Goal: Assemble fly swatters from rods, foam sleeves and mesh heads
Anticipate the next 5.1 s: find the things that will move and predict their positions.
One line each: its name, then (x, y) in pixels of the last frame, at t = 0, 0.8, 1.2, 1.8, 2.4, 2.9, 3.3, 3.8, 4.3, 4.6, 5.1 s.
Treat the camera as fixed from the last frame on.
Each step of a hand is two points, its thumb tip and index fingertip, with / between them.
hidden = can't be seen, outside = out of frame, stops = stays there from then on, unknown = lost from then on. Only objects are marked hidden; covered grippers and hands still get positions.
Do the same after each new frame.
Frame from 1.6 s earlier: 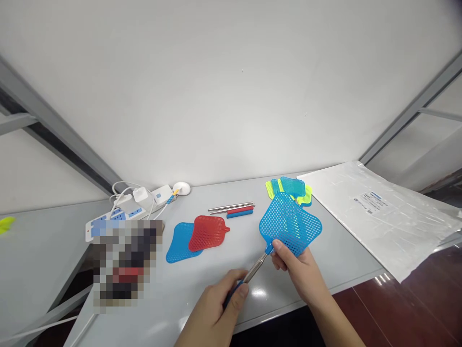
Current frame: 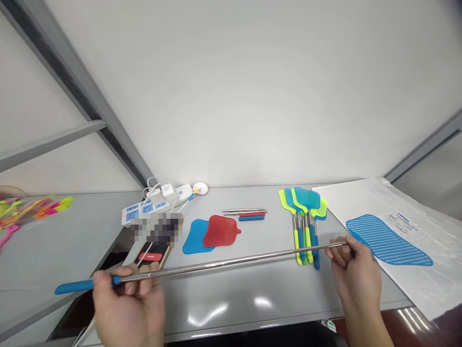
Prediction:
blue telescopic fly swatter: (249, 258) (277, 264) (273, 263) (239, 259) (242, 259) (240, 268) (249, 262) (270, 257) (283, 253) (296, 236) (314, 203)
left hand: (106, 268)/(125, 280) (139, 271)/(167, 274) (223, 255)/(240, 262) (173, 252)/(187, 261) (158, 260)/(175, 268) (142, 272)/(168, 270) (221, 255)/(241, 252) (189, 257)/(210, 240) (212, 254)/(223, 254) (245, 255)/(253, 271) (273, 254)/(274, 266)
right hand: (346, 234)/(355, 258) (299, 246)/(306, 275) (283, 254)/(284, 278) (323, 242)/(331, 267) (346, 237)/(341, 257) (366, 240)/(344, 225) (297, 242)/(278, 230) (312, 234)/(291, 222) (288, 238)/(268, 231) (287, 235)/(269, 224) (310, 229)/(314, 218)

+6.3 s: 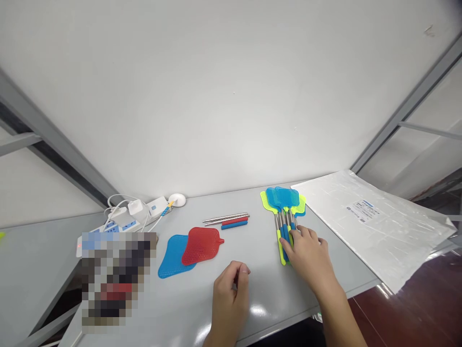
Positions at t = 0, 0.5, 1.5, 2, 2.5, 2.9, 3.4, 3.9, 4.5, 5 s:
blue foam sleeve: (234, 225) (234, 225) (234, 225) (234, 225) (237, 230) (235, 231) (233, 243) (240, 252) (249, 270) (195, 321)
telescopic metal rod: (226, 217) (226, 217) (222, 221) (231, 201) (272, 203) (274, 207) (273, 210) (267, 219) (255, 244) (212, 281)
left hand: (245, 267)/(247, 282) (242, 267)/(246, 283) (219, 285)/(224, 301) (217, 286)/(223, 299) (226, 240)/(227, 233) (224, 243)/(225, 235) (234, 244)/(235, 240) (248, 250)/(245, 248) (238, 268)/(245, 266) (145, 294)/(173, 292)
right hand: (284, 237)/(289, 233) (277, 222)/(288, 211) (227, 216)/(227, 218) (231, 209)/(230, 209) (272, 203)/(272, 202) (273, 208)/(274, 206) (271, 212)/(273, 209) (266, 223)/(269, 218) (260, 220)/(261, 242) (216, 250)/(219, 290)

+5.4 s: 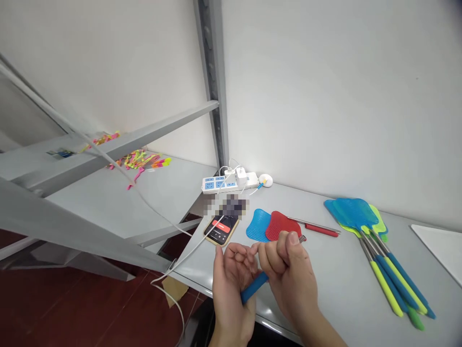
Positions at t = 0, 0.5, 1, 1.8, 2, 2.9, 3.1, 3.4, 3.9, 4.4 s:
blue mesh swatter head: (259, 226) (259, 226) (257, 227) (270, 223) (274, 221) (387, 209) (381, 210) (386, 207) (373, 208) (366, 214)
red mesh swatter head: (282, 227) (282, 227) (282, 227) (296, 232) (300, 234) (304, 235) stops
blue foam sleeve: (254, 286) (192, 301) (222, 248) (254, 192) (269, 182) (306, 223) (308, 226) (308, 227) (302, 242) (295, 263)
telescopic metal rod: (282, 258) (205, 264) (223, 244) (269, 176) (287, 164) (322, 219) (324, 221) (326, 220) (321, 220) (323, 239)
left hand: (226, 242)/(246, 254) (199, 278)/(206, 287) (219, 253)/(223, 263) (262, 188)/(262, 189) (276, 178)/(276, 180) (311, 225)/(306, 229) (313, 227)/(307, 231) (314, 227)/(309, 229) (314, 224)/(306, 232) (330, 234)/(324, 250)
right hand: (295, 232)/(285, 266) (248, 243)/(252, 209) (254, 241)/(252, 213) unknown

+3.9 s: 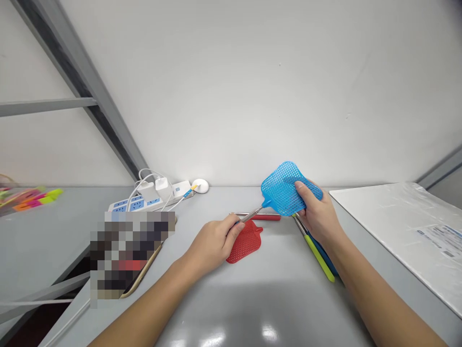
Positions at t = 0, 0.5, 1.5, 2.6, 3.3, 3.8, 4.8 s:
blue mesh swatter head: (288, 189) (280, 196) (312, 177) (350, 212) outside outside hidden
blue foam sleeve: (226, 252) (211, 287) (209, 270) hidden hidden hidden hidden
telescopic metal rod: (248, 217) (246, 238) (263, 221) (279, 292) outside outside outside
left hand: (240, 224)/(236, 237) (251, 230)/(251, 251) (248, 233)/(236, 257) (255, 322)/outside outside outside unknown
right hand: (297, 183)/(296, 194) (271, 200)/(274, 211) (287, 189)/(283, 199) (294, 246)/(284, 274) outside outside outside

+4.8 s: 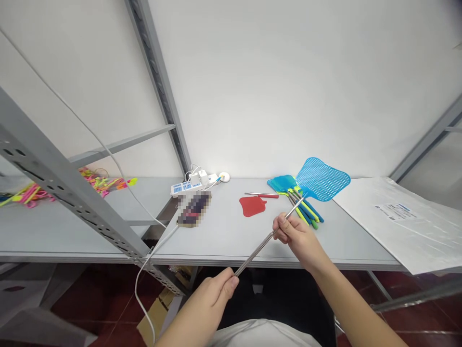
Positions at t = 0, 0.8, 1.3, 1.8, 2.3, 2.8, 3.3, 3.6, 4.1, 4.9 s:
blue mesh swatter head: (322, 179) (337, 163) (377, 162) (396, 169) outside outside outside (454, 247) outside (436, 250)
blue foam sleeve: hidden hidden hidden hidden (241, 223) (246, 257) (207, 254) (245, 262) (234, 262) (248, 260)
telescopic metal rod: (263, 244) (259, 233) (273, 241) (295, 235) (340, 238) (346, 251) (317, 251) (323, 258) (337, 264) (314, 259)
left hand: (233, 279)/(232, 296) (212, 282)/(212, 295) unknown
right hand: (282, 213)/(277, 226) (275, 214)/(266, 225) (316, 197)/(307, 206) (287, 234)/(279, 243) (322, 229)/(313, 232) (281, 253)/(277, 249) (303, 248)/(301, 247) (279, 258)/(278, 256) (292, 265)/(292, 259) (280, 264)/(280, 260)

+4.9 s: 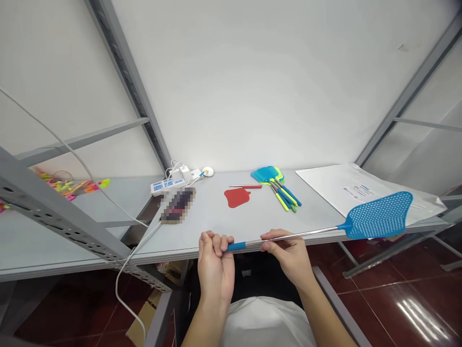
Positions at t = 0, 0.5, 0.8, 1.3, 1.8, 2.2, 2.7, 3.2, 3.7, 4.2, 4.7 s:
blue mesh swatter head: (378, 216) (362, 227) (337, 216) (300, 224) (296, 178) (272, 166) (266, 176) stops
blue foam sleeve: (232, 247) (225, 250) (203, 248) (224, 248) (266, 225) (286, 190) (285, 191) hidden hidden hidden hidden
telescopic metal rod: (289, 236) (280, 241) (258, 235) (250, 239) (277, 207) (279, 179) (276, 182) hidden hidden hidden hidden
telescopic metal rod: (243, 186) (243, 186) (243, 186) (243, 186) (243, 186) (243, 186) (243, 186) (243, 188) (242, 192) (242, 170) (261, 169)
red foam sleeve: (253, 187) (253, 187) (253, 187) (253, 187) (253, 187) (253, 187) (253, 187) (247, 190) (245, 185) (242, 180) (245, 191)
left hand: (206, 232)/(212, 236) (197, 233)/(203, 236) (177, 237)/(181, 239) (195, 234)/(203, 236) (262, 225)/(269, 235) (264, 206)/(268, 207) (241, 205)/(245, 196) (232, 204)/(235, 202) (232, 206)/(237, 203) (241, 186)/(240, 184) (240, 189)/(239, 191)
right hand: (260, 245)/(260, 242) (259, 248)/(258, 246) (282, 238)/(275, 228) (272, 236)/(274, 255) (269, 207)/(264, 204) (278, 181)/(279, 177) (278, 183)/(278, 184) (247, 186)/(247, 185) (244, 193)/(244, 194) (234, 177)/(236, 178) (258, 163)/(252, 170)

